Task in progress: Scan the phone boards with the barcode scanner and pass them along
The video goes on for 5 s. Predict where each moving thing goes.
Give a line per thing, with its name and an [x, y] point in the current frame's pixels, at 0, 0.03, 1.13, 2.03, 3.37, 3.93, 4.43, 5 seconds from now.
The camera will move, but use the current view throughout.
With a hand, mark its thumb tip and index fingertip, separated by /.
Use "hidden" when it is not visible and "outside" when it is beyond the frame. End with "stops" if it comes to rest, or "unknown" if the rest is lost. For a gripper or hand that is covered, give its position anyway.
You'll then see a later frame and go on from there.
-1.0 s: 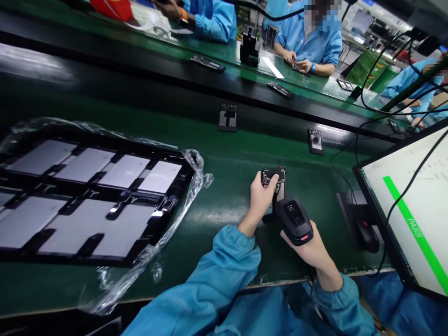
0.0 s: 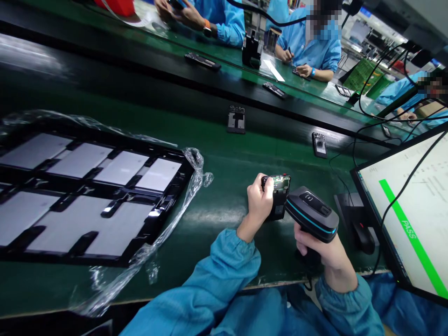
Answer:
black barcode scanner: [312, 214] [313, 214] [318, 218] [284, 234] [301, 210] [296, 194] [293, 192] [292, 200]
black open-backed phone: [277, 195] [278, 195] [278, 193] [273, 191] [276, 202] [288, 227] stops
flat silver phone battery: [159, 175] [159, 175] [159, 175] [159, 175] [159, 175] [159, 175] [170, 168] [257, 176]
left hand: [269, 179]/[269, 187] [269, 179]/[269, 187] [270, 184]/[267, 183] [272, 182]/[265, 180] [274, 190]/[261, 171] [261, 186]/[257, 181] [181, 174]/[170, 168] [257, 168]/[255, 156]
right hand: [294, 233]/[297, 239] [295, 233]/[297, 238] [299, 239]/[301, 244] [274, 250]/[278, 245] [286, 225]/[289, 215] [293, 214]/[286, 205] [285, 205]/[280, 197] [289, 216]/[286, 213]

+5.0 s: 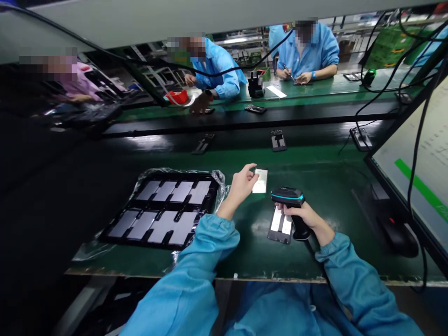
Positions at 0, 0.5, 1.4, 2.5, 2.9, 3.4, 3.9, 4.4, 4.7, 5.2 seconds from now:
black barcode scanner: [288, 197] [297, 187] [292, 205] [291, 190] [325, 214] [341, 203] [352, 218] [339, 232] [317, 202] [287, 209]
black open-backed phone: [281, 222] [281, 222] [281, 222] [287, 223] [298, 220] [336, 143] stops
black open-backed phone: [279, 139] [279, 139] [279, 139] [279, 139] [279, 139] [296, 137] [297, 132] [292, 173] [295, 179] [289, 175]
flat silver phone battery: [260, 181] [271, 196] [283, 227] [286, 226] [298, 227] [337, 146] stops
left hand: [258, 175]/[257, 165] [268, 191]/[269, 181] [279, 228]/[281, 206] [285, 229]/[283, 212] [293, 208]/[290, 202] [308, 140]/[294, 134] [296, 129]/[300, 131] [280, 177]/[301, 162] [290, 172]/[305, 175] [295, 180]/[298, 175]
right hand: [284, 212]/[284, 210] [293, 200]/[288, 196] [290, 222]/[285, 207] [291, 203]/[286, 195] [315, 225]/[313, 214] [338, 213]/[332, 204] [339, 228]/[331, 218] [325, 260]/[325, 257] [299, 215]/[310, 201] [288, 217]/[287, 198]

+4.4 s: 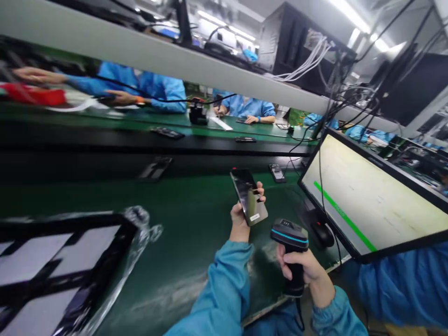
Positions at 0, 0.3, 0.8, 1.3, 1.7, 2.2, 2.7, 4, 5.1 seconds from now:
black barcode scanner: [290, 234] [271, 216] [244, 233] [268, 225] [272, 240] [247, 249] [239, 234] [265, 229] [260, 210]
black open-backed phone: [249, 196] [248, 202] [245, 199] [244, 208] [230, 228] [217, 220] [216, 211] [214, 218] [230, 243]
left hand: [239, 200]/[255, 186] [245, 196]/[257, 198] [249, 204]/[250, 199] [228, 200]/[240, 203] [235, 207]/[228, 202] [216, 212]/[224, 213] [219, 213]/[226, 215] [224, 219]/[223, 217] [238, 217]/[237, 219]
right hand: [284, 260]/[283, 260] [258, 233]/[266, 218] [245, 241]/[244, 222] [254, 239]/[258, 234] [256, 257]/[258, 248] [243, 269]/[241, 257] [227, 254]/[233, 249] [251, 255]/[258, 262] [263, 226]/[258, 223]

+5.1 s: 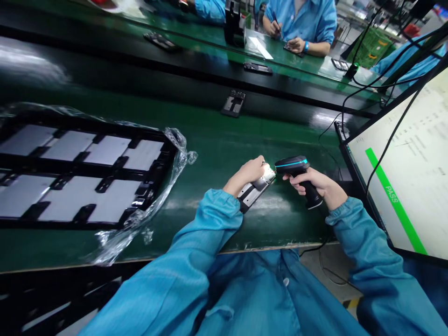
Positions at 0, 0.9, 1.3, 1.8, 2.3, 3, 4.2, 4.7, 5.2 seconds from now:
black barcode scanner: [293, 166] [296, 166] [293, 164] [279, 159] [279, 160] [280, 170] [278, 168] [299, 177] [327, 174]
black open-backed phone: [255, 189] [256, 189] [256, 188] [261, 193] [261, 192] [264, 197] [267, 194] [271, 198] [320, 121]
black open-backed phone: [233, 103] [233, 103] [233, 103] [233, 103] [233, 103] [233, 103] [233, 103] [233, 103] [281, 102]
flat silver phone battery: [107, 150] [107, 150] [107, 150] [107, 150] [107, 150] [107, 150] [249, 162] [272, 201] [320, 124]
left hand: [266, 165]/[265, 167] [266, 165]/[265, 167] [266, 164]/[265, 166] [273, 165]/[266, 164] [272, 165]/[265, 159] [262, 161]/[262, 160] [249, 160]/[244, 150] [263, 202]/[253, 182] [296, 112]/[282, 103]
right hand: [292, 183]/[287, 179] [295, 183]/[290, 179] [291, 183]/[287, 176] [277, 178]/[278, 175] [278, 180]/[278, 175] [275, 183]/[270, 179] [274, 179]/[268, 174] [287, 187]/[283, 178] [323, 178]/[315, 173]

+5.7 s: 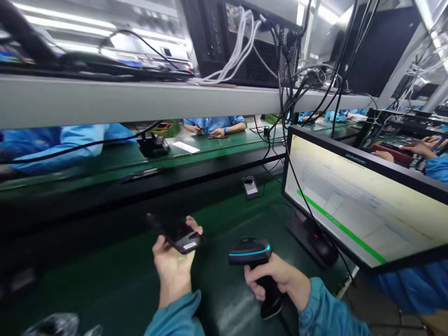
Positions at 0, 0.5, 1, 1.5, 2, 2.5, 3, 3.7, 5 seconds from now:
black barcode scanner: [250, 252] [239, 290] [246, 297] [229, 290] [255, 314] [239, 320] [225, 310] [243, 303] [237, 289]
black open-backed phone: [175, 232] [204, 261] [191, 288] [206, 274] [218, 297] [200, 300] [193, 302] [192, 313] [221, 314]
left hand: [157, 235]/[172, 224] [193, 249]/[203, 240] [187, 265]/[201, 256] [198, 272]/[207, 263] [209, 268]/[210, 267] [187, 278]/[197, 276] [183, 286]/[191, 287] [188, 292]/[184, 295] [224, 282]/[212, 264]
right hand: [249, 284]/[251, 283] outside/[248, 329] outside [215, 330]/[221, 300] outside outside outside outside [231, 330]/[235, 309]

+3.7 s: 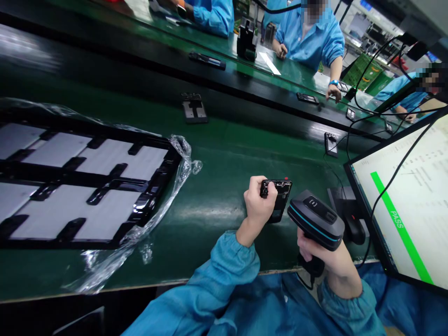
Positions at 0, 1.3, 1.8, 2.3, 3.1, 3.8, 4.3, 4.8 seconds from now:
black barcode scanner: [316, 220] [295, 207] [288, 184] [285, 184] [285, 191] [306, 211] [309, 201] [307, 208]
black open-backed phone: [277, 199] [272, 211] [270, 216] [270, 216] [270, 216] [276, 220] [277, 162] [294, 135]
black open-backed phone: [195, 107] [195, 107] [195, 107] [195, 107] [195, 107] [195, 107] [195, 107] [237, 117]
flat silver phone battery: [59, 149] [59, 149] [59, 149] [63, 140] [252, 172] [276, 225] [277, 167] [294, 138]
left hand: [270, 184]/[266, 184] [276, 195]/[271, 178] [124, 174]/[120, 167] [103, 128]/[88, 128] [247, 166]/[245, 157] [272, 219]/[262, 199] [281, 157]/[269, 139] [252, 123]/[230, 113]
right hand: [298, 239]/[300, 247] [289, 226]/[288, 216] [280, 192]/[273, 189] [279, 197]/[272, 195] [281, 204]/[275, 197] [303, 223]/[299, 211] [303, 213]/[297, 202] unknown

